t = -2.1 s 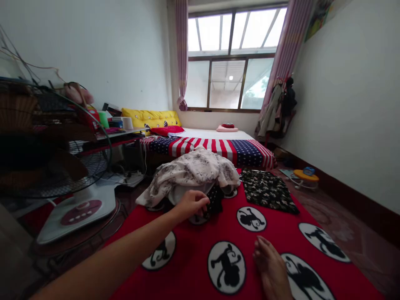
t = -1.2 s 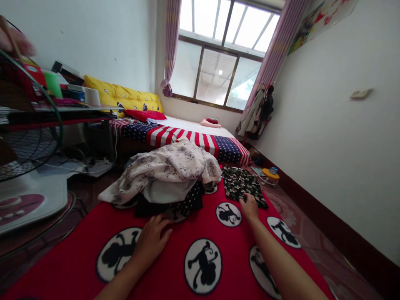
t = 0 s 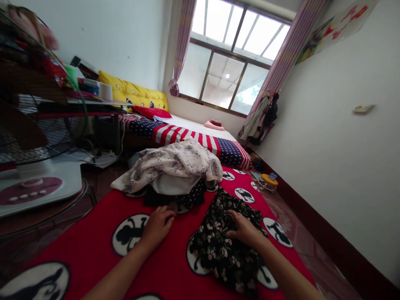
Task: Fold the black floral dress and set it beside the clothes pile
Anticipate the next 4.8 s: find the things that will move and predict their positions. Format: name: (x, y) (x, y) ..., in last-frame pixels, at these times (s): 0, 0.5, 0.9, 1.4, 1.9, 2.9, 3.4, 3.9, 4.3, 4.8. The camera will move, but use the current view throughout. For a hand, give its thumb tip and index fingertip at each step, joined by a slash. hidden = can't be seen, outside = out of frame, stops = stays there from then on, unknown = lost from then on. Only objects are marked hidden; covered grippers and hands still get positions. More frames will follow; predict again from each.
black floral dress: (228, 238) (231, 231) (225, 240) (227, 247) (222, 225) (222, 225) (222, 225) (222, 225) (222, 225) (221, 250)
pile of light and dark clothes: (174, 172) (174, 172) (174, 172) (174, 172) (178, 168) (181, 167) (183, 171) (182, 168) (180, 170) (180, 170)
left hand: (172, 217)/(176, 217) (171, 214)/(176, 213) (174, 225)/(178, 222) (162, 222)/(160, 199) (167, 193)/(181, 170) (190, 157)/(189, 154) (186, 156)/(185, 153) (163, 181)/(161, 169) (149, 225)/(150, 213) (164, 224)/(169, 215)
right hand: (230, 233)/(227, 213) (202, 252)/(203, 254) (183, 273)/(181, 273) (190, 269)/(192, 252) (189, 187)/(184, 168) (205, 163)/(203, 162) (195, 161)/(195, 159) (207, 191)/(207, 190) (245, 233)/(240, 231) (239, 247)/(255, 231)

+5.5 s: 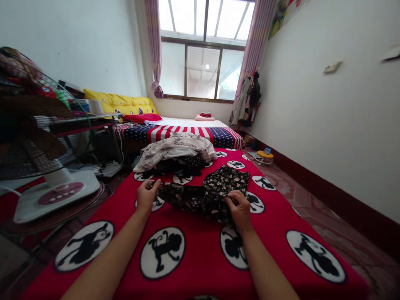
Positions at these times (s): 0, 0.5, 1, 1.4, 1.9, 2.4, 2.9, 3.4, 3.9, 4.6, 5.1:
black floral dress: (209, 197) (204, 199) (207, 196) (186, 222) (190, 221) (203, 219) (198, 191) (210, 199) (200, 210) (189, 224) (185, 223)
left hand: (165, 182)/(161, 185) (157, 188)/(158, 186) (163, 196)/(167, 191) (140, 194)/(145, 188) (147, 189)/(151, 184) (163, 198)/(163, 187) (149, 157)/(148, 150) (159, 217)/(168, 204) (123, 242)/(127, 244) (153, 198)/(159, 191) unknown
right hand: (226, 197)/(227, 199) (236, 194)/(235, 193) (237, 194)/(237, 193) (193, 199)/(193, 202) (210, 190)/(206, 185) (270, 184)/(280, 183) (233, 171)/(233, 162) (226, 239)/(224, 219) (221, 237)/(217, 240) (222, 197)/(220, 194) (224, 173)/(225, 174)

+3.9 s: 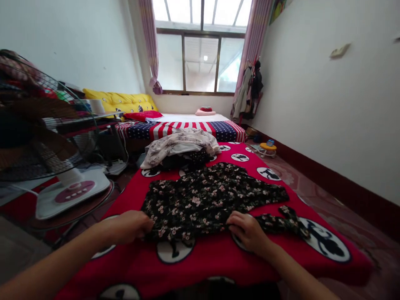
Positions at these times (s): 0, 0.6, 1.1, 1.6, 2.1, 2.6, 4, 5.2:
black floral dress: (209, 203) (199, 216) (194, 215) (202, 212) (205, 209) (195, 211) (203, 215) (204, 213)
left hand: (139, 234)/(143, 236) (162, 193)/(167, 187) unknown
right hand: (231, 227)/(227, 229) (229, 189)/(227, 187) (229, 167)/(230, 168) (210, 187)/(210, 177) (263, 189)/(272, 187) (257, 220)/(253, 215) (239, 157)/(244, 149) (259, 197)/(258, 188)

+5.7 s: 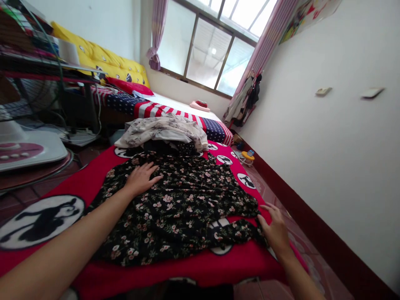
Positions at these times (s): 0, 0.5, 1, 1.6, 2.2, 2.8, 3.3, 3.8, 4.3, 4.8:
black floral dress: (178, 207) (183, 205) (190, 200) (181, 202) (178, 184) (177, 185) (181, 188) (178, 196) (181, 196) (181, 195)
left hand: (161, 177)/(158, 167) (117, 188)/(123, 184) (97, 261)/(112, 244) (126, 248)/(135, 252) (136, 186)/(130, 180) (124, 194)/(120, 190) (105, 192)/(105, 188) (105, 206)/(99, 203) (120, 201)/(121, 193) (111, 222)/(120, 196)
right hand: (260, 213)/(260, 209) (213, 242)/(213, 233) (192, 246)/(186, 242) (252, 232)/(250, 234) (236, 196)/(235, 193) (258, 203)/(256, 205) (280, 202)/(279, 204) (242, 206)/(239, 203) (209, 178)/(207, 175) (215, 192)/(215, 185)

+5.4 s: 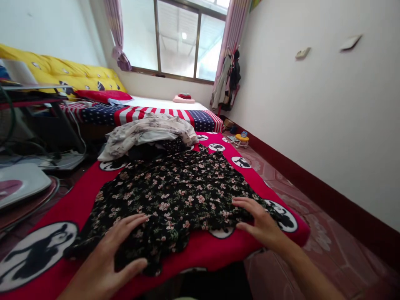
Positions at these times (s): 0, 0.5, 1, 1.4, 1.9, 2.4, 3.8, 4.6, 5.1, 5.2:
black floral dress: (178, 198) (174, 203) (175, 202) (176, 204) (181, 209) (177, 208) (185, 203) (183, 211) stops
left hand: (143, 252)/(145, 217) (132, 272)/(153, 254) (136, 266)/(165, 242) (151, 249)/(172, 231) (187, 192)/(193, 188) (205, 176)/(204, 167) (194, 166)/(197, 161) (193, 166)/(195, 161) (157, 164)/(160, 166) (143, 169)/(146, 172)
right hand: (240, 221)/(234, 204) (271, 214)/(266, 208) (215, 208)/(211, 189) (202, 213)/(204, 211) (203, 198)/(201, 190) (237, 209)/(246, 198) (219, 149)/(221, 149) (207, 169)/(209, 160) (212, 167)/(215, 159) (212, 166)/(215, 159)

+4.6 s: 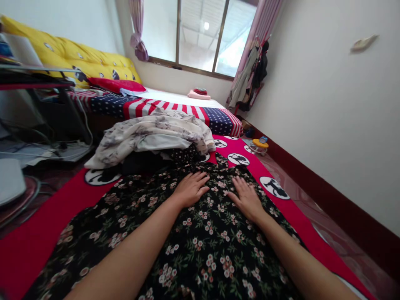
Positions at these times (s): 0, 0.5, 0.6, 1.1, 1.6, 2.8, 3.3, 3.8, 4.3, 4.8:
black floral dress: (188, 238) (188, 238) (186, 237) (188, 243) (186, 262) (186, 262) (186, 258) (179, 256) (187, 270) (195, 284)
left hand: (208, 188)/(210, 178) (158, 187)/(162, 187) (136, 193)/(141, 194) (131, 196)/(132, 192) (133, 223)/(139, 192) (129, 240)/(142, 213) (130, 239)/(143, 213) (131, 240)/(142, 213) (132, 241)/(143, 215) outside/(150, 267)
right hand: (226, 193)/(229, 179) (231, 189)/(235, 177) (231, 188)/(235, 177) (232, 188)/(235, 177) (231, 188)/(235, 177) (283, 217)/(280, 209) (281, 231)/(271, 228) (261, 227)/(264, 224) (290, 220)/(288, 208) (299, 266)/(289, 251)

